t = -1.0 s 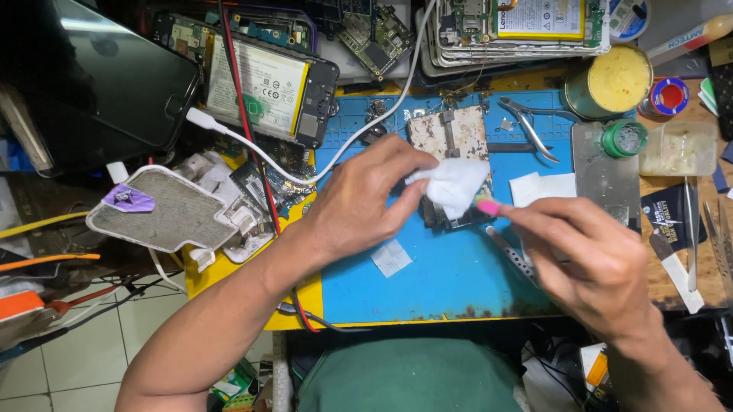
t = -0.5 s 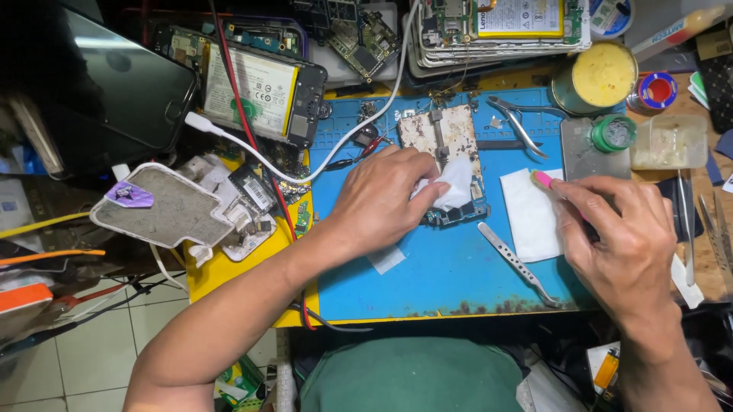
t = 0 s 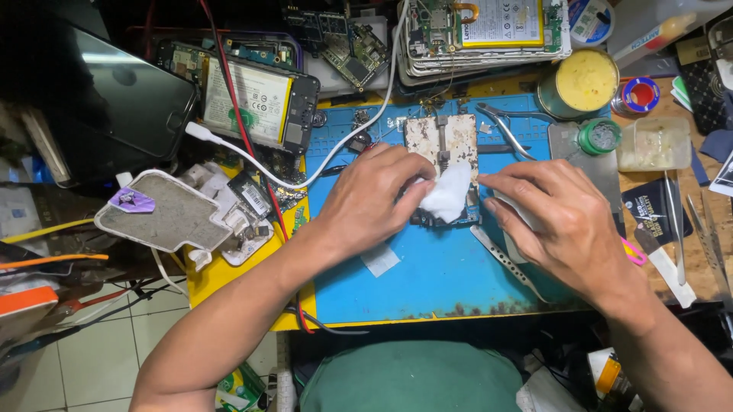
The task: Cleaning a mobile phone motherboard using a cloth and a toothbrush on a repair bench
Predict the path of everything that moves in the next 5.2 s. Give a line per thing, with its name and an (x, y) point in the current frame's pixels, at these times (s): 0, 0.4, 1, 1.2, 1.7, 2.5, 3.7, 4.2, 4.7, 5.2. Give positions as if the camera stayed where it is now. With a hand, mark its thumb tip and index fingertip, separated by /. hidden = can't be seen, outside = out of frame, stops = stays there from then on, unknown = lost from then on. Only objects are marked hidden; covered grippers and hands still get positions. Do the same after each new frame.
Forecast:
crumpled white cloth: (448, 192) (447, 207) (448, 205) (463, 208) (453, 209) (431, 207) (464, 181) (466, 186) (442, 197) (493, 160)
left hand: (428, 185)/(427, 180) (441, 225)/(444, 194) (431, 221)/(442, 207) (451, 240)/(458, 219) (441, 264)/(453, 212) (419, 227)/(430, 206) (435, 230)/(432, 184) (436, 232)/(432, 183) (426, 228)/(440, 161) (435, 233)/(430, 184)
right hand: (488, 201)/(483, 179) (450, 239)/(451, 194) (444, 270)/(450, 200) (459, 264)/(479, 196) (452, 273)/(461, 201) (466, 238)/(430, 205) (462, 232)/(456, 199) (476, 221)/(470, 199) (466, 232)/(445, 212) (506, 194)/(502, 176)

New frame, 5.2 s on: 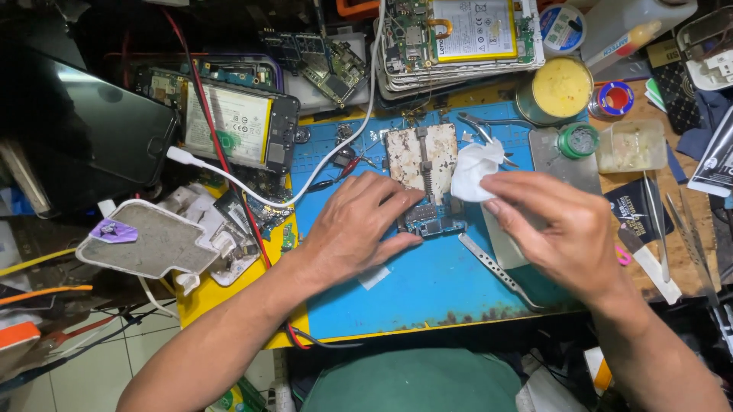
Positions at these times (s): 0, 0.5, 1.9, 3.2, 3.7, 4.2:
crumpled white cloth: (474, 171) (446, 191) (529, 193) (523, 227) stops
right hand: (489, 204)/(484, 186) (446, 205)/(449, 194) (513, 233)/(513, 213) unknown

